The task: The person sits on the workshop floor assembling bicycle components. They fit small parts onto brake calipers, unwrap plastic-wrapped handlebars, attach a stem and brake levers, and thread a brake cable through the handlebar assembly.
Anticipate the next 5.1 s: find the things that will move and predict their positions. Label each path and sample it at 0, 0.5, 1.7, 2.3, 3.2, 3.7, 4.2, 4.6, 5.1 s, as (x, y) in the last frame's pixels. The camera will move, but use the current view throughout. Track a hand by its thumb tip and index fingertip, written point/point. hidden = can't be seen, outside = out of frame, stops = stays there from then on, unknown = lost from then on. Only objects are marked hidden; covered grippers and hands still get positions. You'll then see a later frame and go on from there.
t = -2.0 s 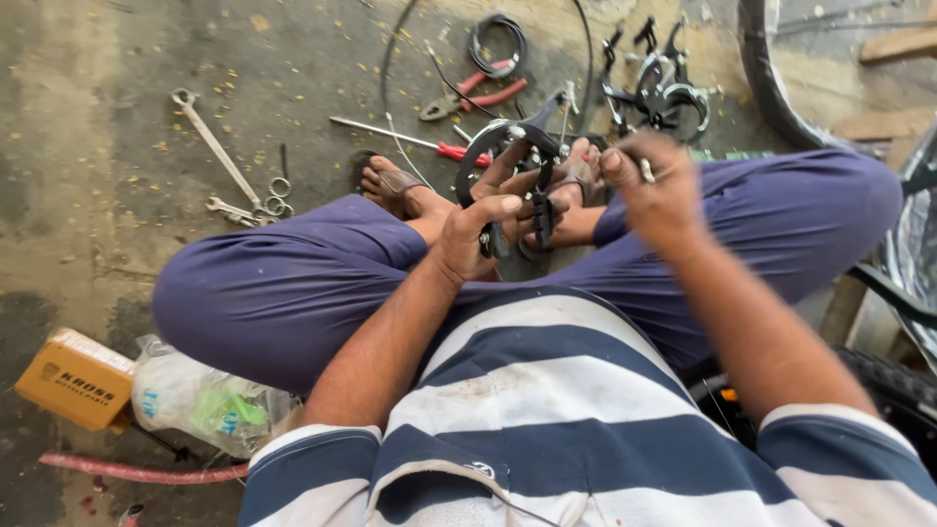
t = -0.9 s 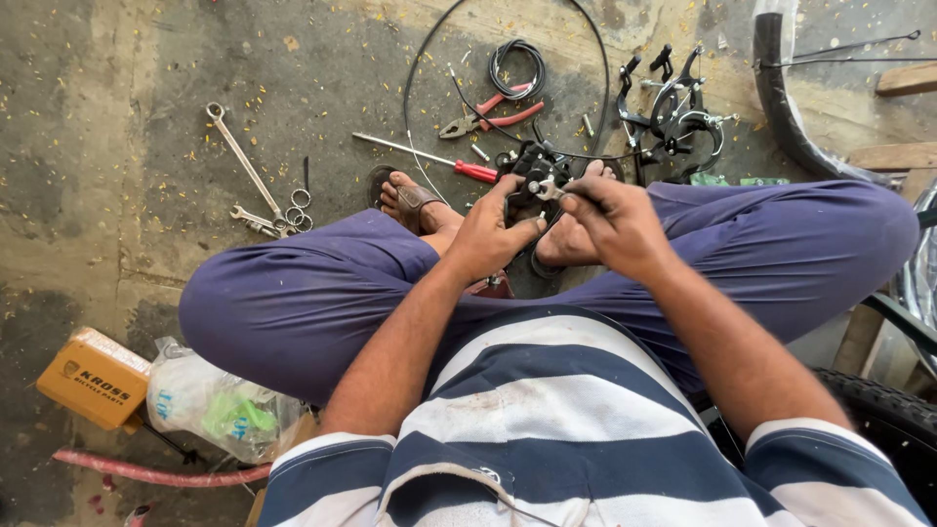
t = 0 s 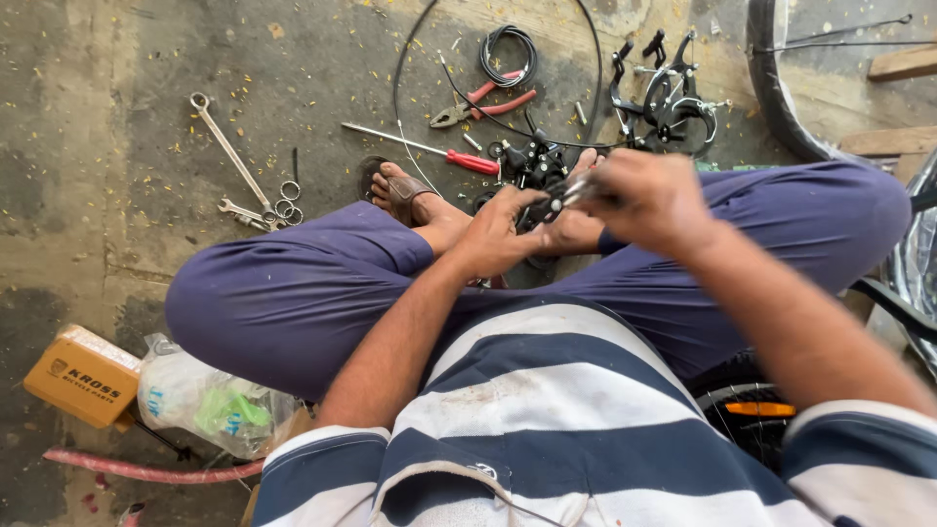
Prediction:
black brake caliper: (530, 212) (521, 216) (513, 186) (514, 185) (507, 207) (510, 212) (510, 215) (510, 190) (509, 192)
small open-end wrench: (577, 190) (547, 227) (588, 148) (547, 176) (524, 193) (547, 190) (529, 209) (547, 174) (525, 176)
left hand: (542, 238)/(542, 196) (542, 237)/(544, 182) (508, 203)/(506, 155) (525, 204)/(520, 143) (499, 168)/(524, 161) (504, 171)/(535, 174) (504, 167)/(532, 163) (501, 165)/(519, 153) (502, 162)/(519, 150)
right hand: (574, 208)/(590, 183) (543, 229)/(550, 188) (567, 158)/(565, 166) (550, 194)/(543, 162) (526, 202)/(524, 195) (548, 190)/(542, 155) (519, 196)/(518, 166) (563, 176)/(554, 163) (529, 180)/(537, 171)

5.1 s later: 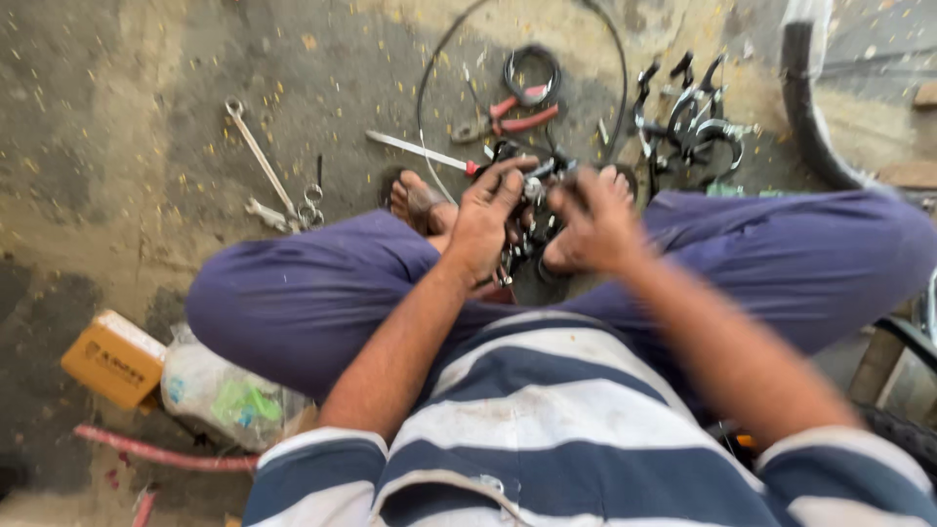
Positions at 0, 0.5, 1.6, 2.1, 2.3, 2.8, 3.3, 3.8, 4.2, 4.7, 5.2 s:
black brake caliper: (524, 208) (526, 206) (525, 207) (510, 218) (514, 219) (526, 219) (512, 166) (520, 192) (525, 207) (528, 209) (536, 254)
small open-end wrench: (542, 193) (545, 181) (545, 188) (550, 202) (551, 210) (555, 271) (600, 183) (581, 197) (550, 198) (546, 207) (581, 255)
left hand: (519, 179)/(536, 167) (528, 182)/(544, 171) (528, 184)/(544, 180) (538, 200)/(543, 194) (534, 200)/(539, 196) (530, 186)/(528, 200) (442, 148)/(450, 143) (490, 165)/(533, 184) (514, 179)/(547, 202) (519, 185)/(546, 202) (544, 234)/(533, 253)
right hand: (545, 198)/(553, 189) (576, 193)/(578, 182) (561, 197)/(578, 183) (558, 213)/(587, 196) (551, 219)/(585, 210) (566, 242)/(590, 231) (565, 189)/(553, 193) (559, 211)/(569, 212) (560, 204)/(566, 199) (552, 212)/(565, 217) (590, 249)/(610, 245)

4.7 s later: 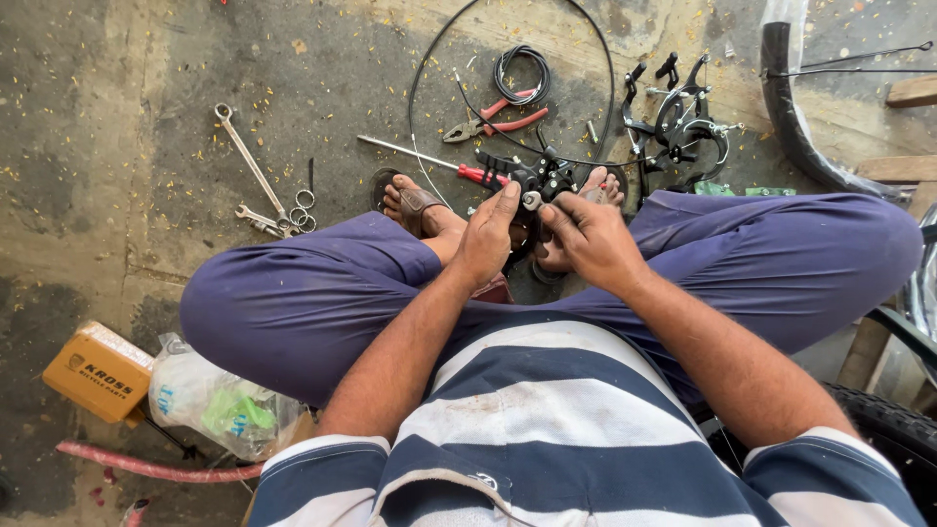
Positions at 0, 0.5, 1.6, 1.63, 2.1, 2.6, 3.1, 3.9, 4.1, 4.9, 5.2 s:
black brake caliper: (521, 208) (529, 254) (516, 224) (516, 224) (519, 217) (515, 216) (520, 216) (527, 201) (527, 212) (531, 200) (534, 202)
small open-end wrench: (539, 205) (575, 253) (521, 246) (523, 246) (547, 201) (519, 230) (530, 238) (537, 191) (539, 182) (572, 186) (551, 194)
left hand: (512, 184)/(539, 201) (537, 233)/(526, 253) (500, 192)/(549, 212) (499, 192)/(547, 210) (503, 178)/(535, 177) (510, 186)/(536, 187) (515, 191)/(537, 184) (526, 200)/(534, 171) (528, 197)/(536, 167) (516, 174)/(537, 163) (528, 182)/(543, 173)
right hand: (545, 209)/(558, 215) (583, 247)/(603, 242) (542, 253)/(528, 219) (543, 253)/(530, 219) (543, 207)/(555, 187) (529, 214)/(530, 185) (530, 210)/(551, 178) (794, 134)/(773, 121) (600, 193)/(580, 167) (600, 189)/(596, 177) (587, 191)/(596, 182)

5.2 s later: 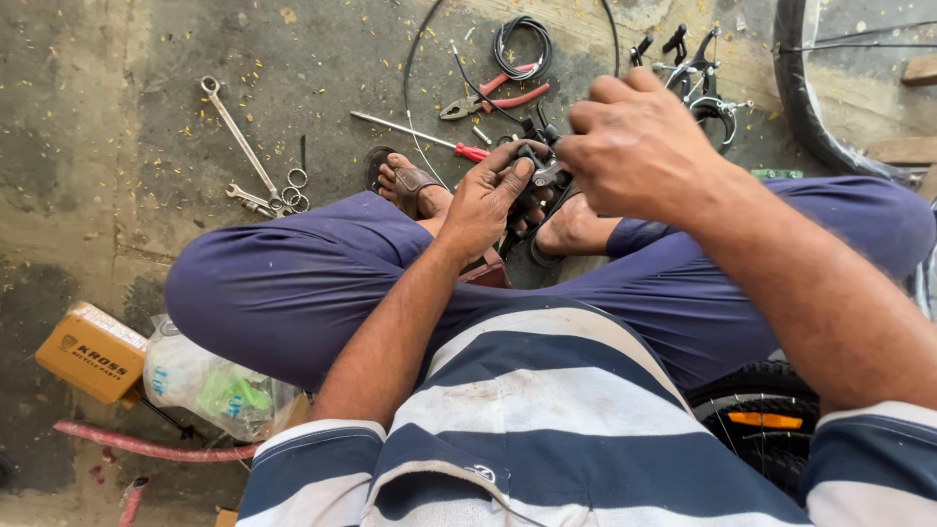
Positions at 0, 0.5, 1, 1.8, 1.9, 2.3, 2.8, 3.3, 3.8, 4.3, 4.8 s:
black brake caliper: (533, 183) (531, 187) (516, 191) (516, 196) (516, 200) (525, 192) (517, 197) (510, 161) (583, 149) (691, 96) (739, 122)
small open-end wrench: (550, 174) (553, 180) (530, 186) (533, 189) (531, 196) (550, 180) (538, 198) (558, 166) (580, 132) (684, 87) (640, 100)
left hand: (527, 161)/(543, 153) (528, 162)/(537, 155) (516, 159)/(521, 152) (523, 162)/(522, 154) (520, 166)/(520, 162) (531, 169)/(536, 164) (528, 164)/(527, 162) (460, 127)/(488, 163) (466, 140)/(481, 136) (432, 153)/(436, 132) (428, 161)/(430, 139)
right hand: (587, 171)/(597, 162) (575, 197)/(587, 189) (542, 195)/(546, 190) (545, 192)/(554, 193) (545, 199)/(551, 201) (552, 187)/(568, 179) (537, 202)/(548, 201) (551, 164)/(539, 149) (555, 157)/(571, 134) (658, 123)/(688, 97) (531, 178)/(534, 178)

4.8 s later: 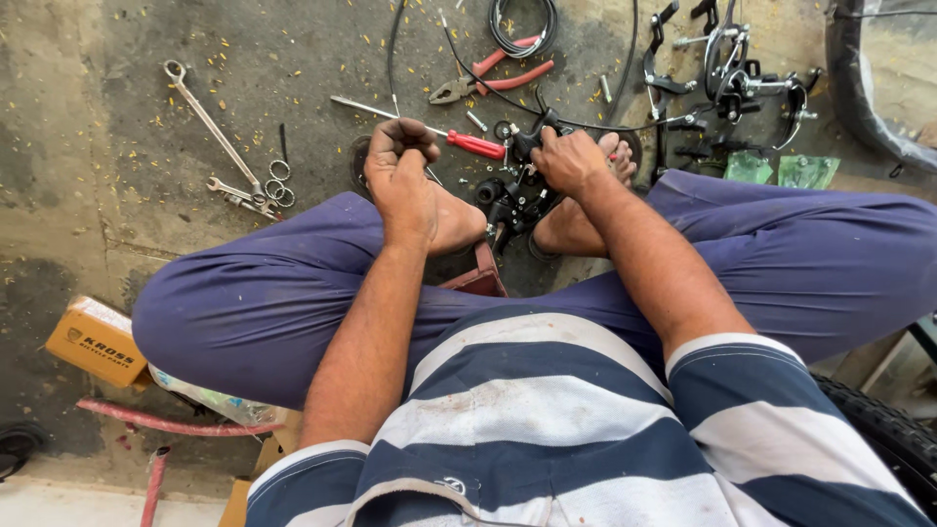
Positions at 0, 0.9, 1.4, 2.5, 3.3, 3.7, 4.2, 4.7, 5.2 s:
small open-end wrench: (659, 90) (532, 142) (536, 156) (532, 135) stops
black brake lever: (536, 135) (494, 116) (468, 114) (436, 115) (388, 66) (487, 108) (479, 107) (462, 106) (475, 85)
black brake lever: hidden hidden hidden hidden (580, 208) (551, 142) hidden hidden hidden
red-handled pliers: (488, 78) (488, 78) (488, 78) (488, 78) (488, 78) (488, 78) (488, 78) (502, 68) (577, 121)
left hand: (420, 148)/(420, 126) (470, 123)/(443, 97) (469, 123)/(449, 93) (457, 100)/(448, 93) (427, 74)/(424, 66) (498, 118)/(478, 88) (472, 95)/(452, 77) (476, 103)/(434, 71) (495, 91)/(447, 44)
right hand: (535, 157)/(539, 156) (551, 143)/(542, 136) (531, 163)/(550, 151) (510, 201)/(517, 188) (574, 198)/(587, 185) (529, 157)/(534, 130) (515, 123)/(516, 128) (526, 110)/(522, 100) (608, 134)/(629, 135)

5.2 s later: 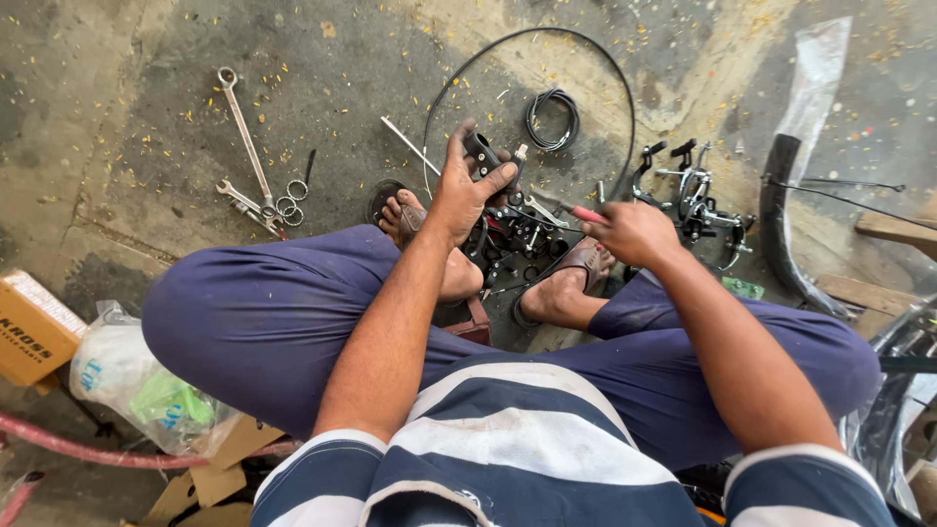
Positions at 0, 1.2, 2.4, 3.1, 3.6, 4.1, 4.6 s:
black brake lever: (492, 161) (498, 180) (440, 160) (444, 139) stops
black brake lever: (496, 195) (496, 195) (496, 195) (496, 195) (496, 195) (495, 154) (499, 208)
red-handled pliers: (577, 211) (556, 246) (569, 216) (558, 204) (553, 227) (564, 198) (561, 218)
left hand: (512, 170)/(474, 122) (526, 204)/(510, 129) (459, 184)/(439, 149) (463, 196)/(460, 177) (463, 178)/(469, 148) (502, 178)/(492, 114) (472, 203)/(519, 184)
right hand: (592, 228)/(607, 232) (544, 277)/(553, 266) (547, 234)/(543, 230) (534, 234)/(536, 224) (530, 250)/(540, 254) (540, 229)/(539, 214) (540, 244)/(540, 209)

